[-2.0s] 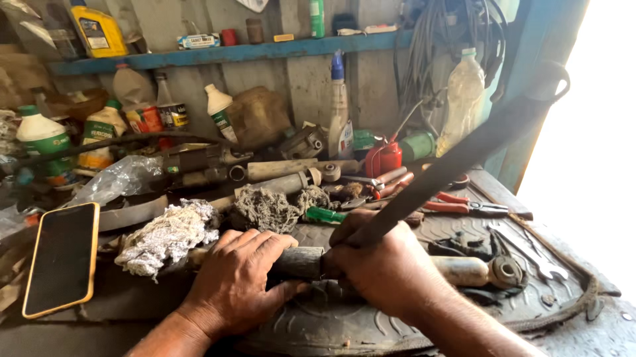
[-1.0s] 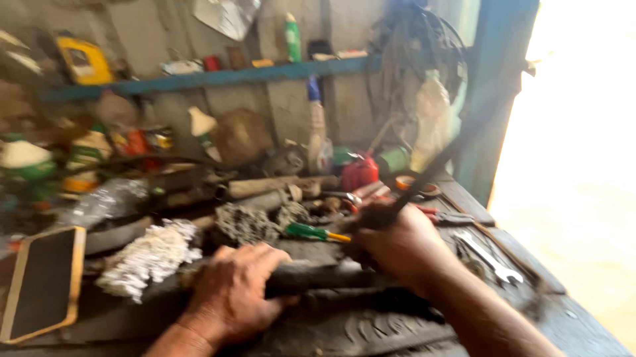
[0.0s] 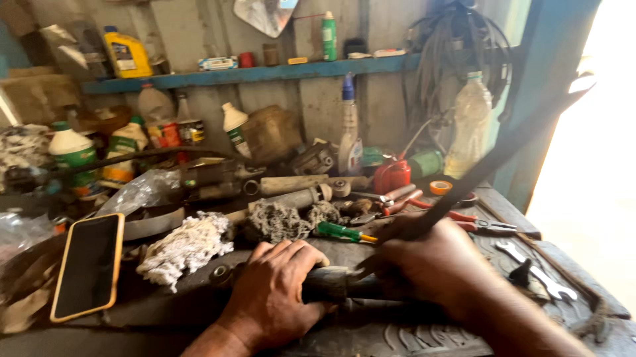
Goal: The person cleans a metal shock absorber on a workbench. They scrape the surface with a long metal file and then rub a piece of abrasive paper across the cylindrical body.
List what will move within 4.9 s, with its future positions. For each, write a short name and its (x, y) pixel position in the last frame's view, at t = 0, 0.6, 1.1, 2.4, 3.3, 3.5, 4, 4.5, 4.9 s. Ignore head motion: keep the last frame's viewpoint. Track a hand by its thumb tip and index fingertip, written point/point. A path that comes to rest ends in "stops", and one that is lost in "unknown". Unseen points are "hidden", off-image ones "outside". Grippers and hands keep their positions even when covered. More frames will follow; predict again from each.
metal shock absorber: (353, 285) (356, 283) (360, 285) (342, 277) (355, 283) (334, 283) (330, 271) (334, 275) (324, 273)
long flat metal file: (477, 174) (480, 178) (499, 178) (458, 188) outside (635, 165) (619, 163) (598, 208) (604, 160)
black cloth rag: (525, 281) (525, 281) (525, 281) (525, 281) (525, 281) (525, 281) (525, 281) (472, 231) (526, 257)
left hand: (328, 305)/(322, 267) (331, 306)/(321, 266) (337, 308)/(323, 268) (330, 300)/(322, 262) (321, 308)/(313, 263) (307, 309)/(293, 269) (304, 296)/(287, 257) (305, 300)/(293, 254) (305, 299)/(284, 260)
right hand: (376, 252)/(377, 262) (373, 256)/(378, 263) (373, 255)/(372, 253) (372, 266)/(370, 266) (505, 184)/(503, 179) (493, 206)/(480, 202) (460, 222)/(456, 218) (499, 212)/(482, 196) (486, 225)/(469, 216)

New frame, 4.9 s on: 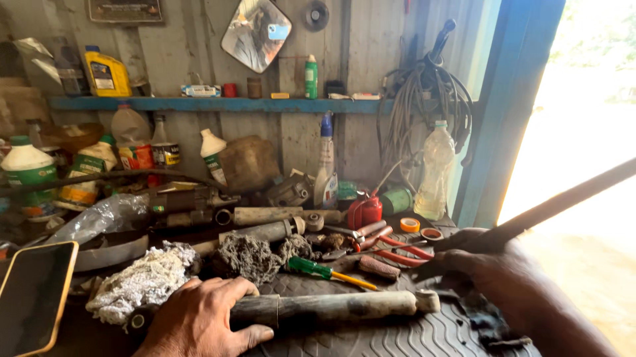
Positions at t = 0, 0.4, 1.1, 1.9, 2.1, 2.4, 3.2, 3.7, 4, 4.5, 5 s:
metal shock absorber: (288, 310) (285, 313) (289, 314) (291, 322) (294, 322) (299, 322) (299, 333) (293, 329) (296, 330) (299, 325) (294, 324)
long flat metal file: (542, 213) (492, 229) (542, 231) (319, 216) (291, 224) (295, 241) (323, 258) stops
black cloth rag: (477, 302) (456, 274) stops
left hand: (266, 338)/(249, 295) (265, 339)/(247, 297) (269, 342)/(251, 295) (272, 352)/(256, 307) (279, 346)/(260, 298) (286, 354)/(265, 311) outside/(245, 323) (274, 349)/(254, 324) (274, 351)/(256, 324) (277, 338)/(252, 312) (282, 339)/(253, 317)
right hand: (445, 265)/(430, 255) (395, 276)/(395, 283) (449, 262)/(445, 255) (346, 248)/(358, 240) (314, 240)/(330, 226) (347, 267)/(364, 261) (423, 269)/(410, 262) outside/(331, 309) (394, 356)/(413, 281) outside/(421, 281) outside/(419, 287)

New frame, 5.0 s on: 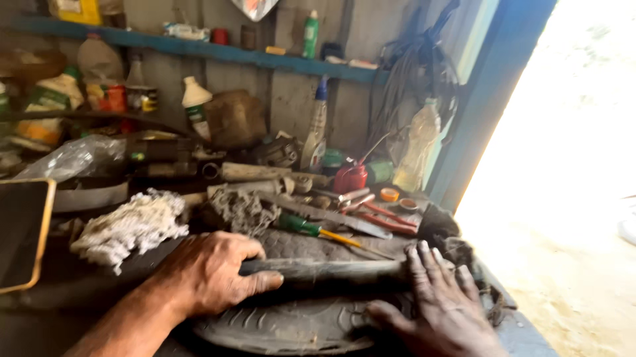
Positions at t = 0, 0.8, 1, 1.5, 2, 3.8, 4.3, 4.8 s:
metal shock absorber: (293, 273) (294, 279) (296, 278) (297, 279) (296, 282) (297, 288) stops
left hand: (285, 284)/(252, 266) (272, 306)/(256, 269) (273, 306)/(259, 274) (283, 305)/(264, 267) (279, 293)/(271, 266) (312, 295)/(288, 284) (297, 310)/(281, 287) (298, 324)/(290, 276)
right hand: (368, 319)/(401, 247) (300, 334)/(333, 255) (367, 301)/(406, 241) (370, 315)/(400, 241) (364, 312)/(397, 245) (350, 298)/(324, 266) (311, 333)/(325, 264) (305, 340)/(321, 266)

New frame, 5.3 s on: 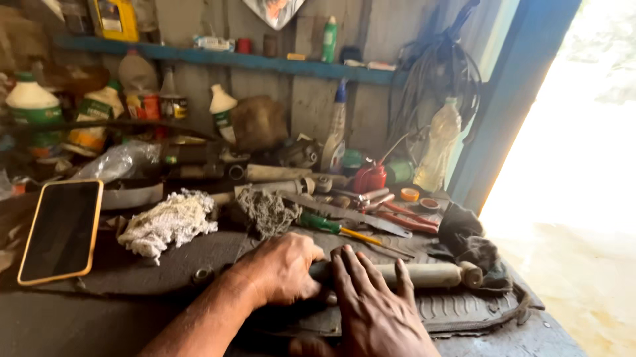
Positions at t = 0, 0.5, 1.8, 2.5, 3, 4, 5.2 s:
left hand: (320, 289)/(322, 262) (326, 306)/(315, 272) (332, 307)/(324, 266) (321, 300)/(315, 260) (315, 296)/(311, 269) (314, 301)/(310, 268) (320, 302)/(313, 265)
right hand: (301, 337)/(340, 245) (303, 341)/(342, 251) (373, 318)/(406, 245) (412, 282)/(405, 260) (340, 316)/(346, 252) (335, 338)/(363, 257) (381, 332)/(411, 252)

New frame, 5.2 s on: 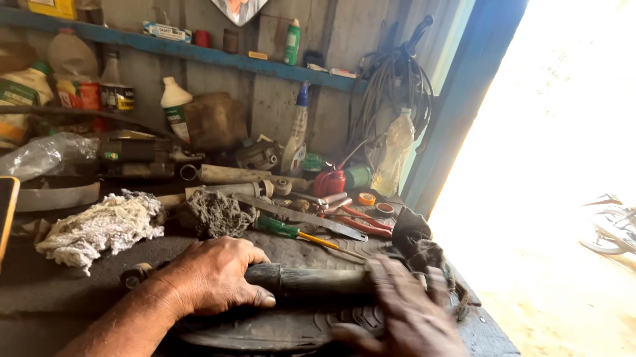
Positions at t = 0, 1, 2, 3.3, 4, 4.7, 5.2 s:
metal shock absorber: (283, 280) (315, 274) (302, 280) (294, 269) (279, 276) (276, 271) (273, 282)
left hand: (272, 306)/(267, 266) (316, 293)/(304, 271) (310, 303)/(303, 270) (292, 283)/(282, 271) (276, 307)/(276, 274) (270, 301)/(278, 267) (269, 308)/(274, 270)
right hand: (334, 334)/(367, 252) (355, 310)/(387, 253) (352, 300)/(383, 236) (347, 313)/(352, 253) (317, 320)/(303, 262) (322, 316)/(301, 267) (335, 323)/(361, 247)

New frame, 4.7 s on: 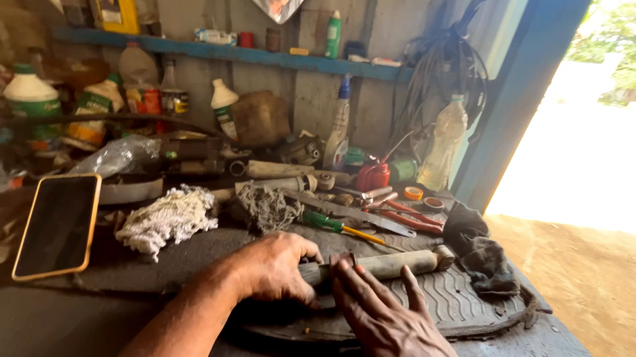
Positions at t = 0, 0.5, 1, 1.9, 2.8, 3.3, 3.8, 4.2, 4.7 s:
metal shock absorber: (313, 274) (311, 284) (311, 281) (313, 280) (328, 272) stops
piece of abrasive paper: (343, 262) hidden hidden (392, 270) (373, 256) (368, 254) (368, 278) (373, 288) (360, 275)
left hand: (308, 302)/(315, 269) (307, 310)/(311, 271) (315, 311)/(314, 276) (313, 310)/(313, 270) (365, 271)/(362, 258) (345, 244)/(359, 258) (344, 256)/(341, 273) (359, 265)/(352, 262) (357, 248)/(356, 260)
right hand: (360, 320)/(337, 270) (374, 327)/(399, 249) (376, 321)/(402, 249) (394, 275)/(399, 252) (393, 259)/(378, 244) (394, 266)/(386, 245) (381, 277)/(369, 253) (385, 263)/(368, 260) (368, 288)/(357, 258)

